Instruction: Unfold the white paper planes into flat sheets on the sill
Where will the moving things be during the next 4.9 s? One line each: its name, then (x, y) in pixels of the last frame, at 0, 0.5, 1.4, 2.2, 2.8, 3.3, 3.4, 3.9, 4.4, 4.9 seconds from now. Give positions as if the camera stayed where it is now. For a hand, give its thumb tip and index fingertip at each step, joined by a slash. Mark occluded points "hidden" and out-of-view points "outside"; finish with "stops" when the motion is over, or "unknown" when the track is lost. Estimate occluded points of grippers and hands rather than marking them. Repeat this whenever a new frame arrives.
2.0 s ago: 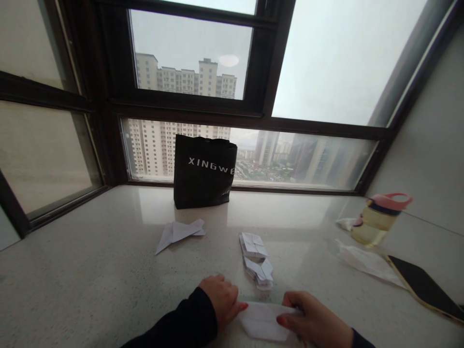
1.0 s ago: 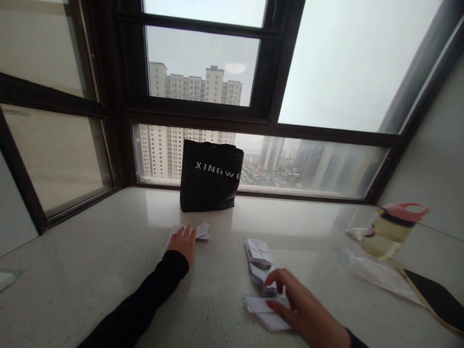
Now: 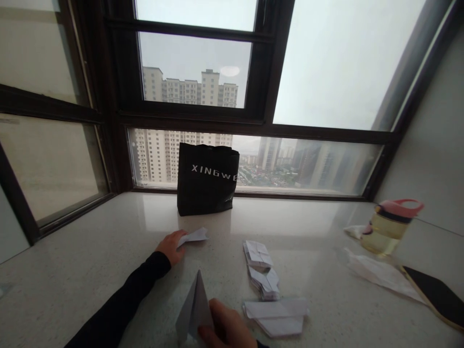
white paper plane: (195, 311) (192, 310) (218, 273) (218, 268) (218, 278) (219, 278) (219, 279) (209, 312) (204, 322) (204, 322)
white paper plane: (185, 239) (177, 237) (201, 252) hidden hidden hidden hidden hidden hidden hidden
left hand: (182, 251)/(188, 236) (179, 233)/(178, 226) (203, 268)/(206, 253) (208, 293)/(212, 251) (207, 307)/(219, 276) (208, 301)/(218, 273) (208, 299)/(219, 272) (200, 261)/(206, 266) (191, 240)/(193, 232) (207, 253)/(209, 244)
right hand: (200, 338)/(201, 325) (199, 323)/(200, 338) (226, 294)/(233, 260) (234, 283)/(234, 256) (224, 284)/(227, 286) (225, 285)/(227, 285) (225, 285)/(227, 284) (218, 294)/(223, 307) (213, 303)/(218, 313) (211, 306)/(216, 314)

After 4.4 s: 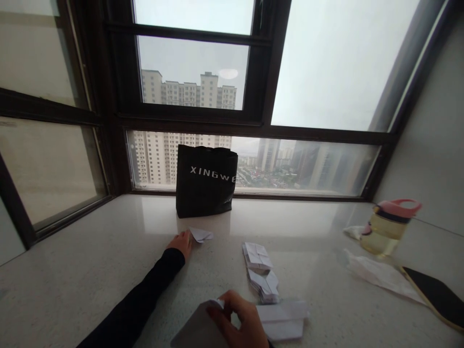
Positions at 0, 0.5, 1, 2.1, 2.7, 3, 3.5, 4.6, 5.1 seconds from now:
white paper plane: (202, 327) (201, 327) (200, 330) (207, 312) (211, 316) (209, 288) (210, 290) (204, 305) (200, 326)
white paper plane: (201, 235) (199, 241) (196, 265) hidden hidden hidden hidden hidden hidden
left hand: (189, 243)/(191, 234) (205, 256)/(207, 246) (197, 276)/(195, 255) unknown
right hand: (211, 307)/(216, 317) (209, 310)/(214, 319) (209, 312)/(213, 320) (223, 294)/(224, 305) (221, 295)/(224, 305) (225, 292)/(233, 265) (225, 292)/(230, 267) (216, 301)/(218, 275) (207, 327)/(207, 318)

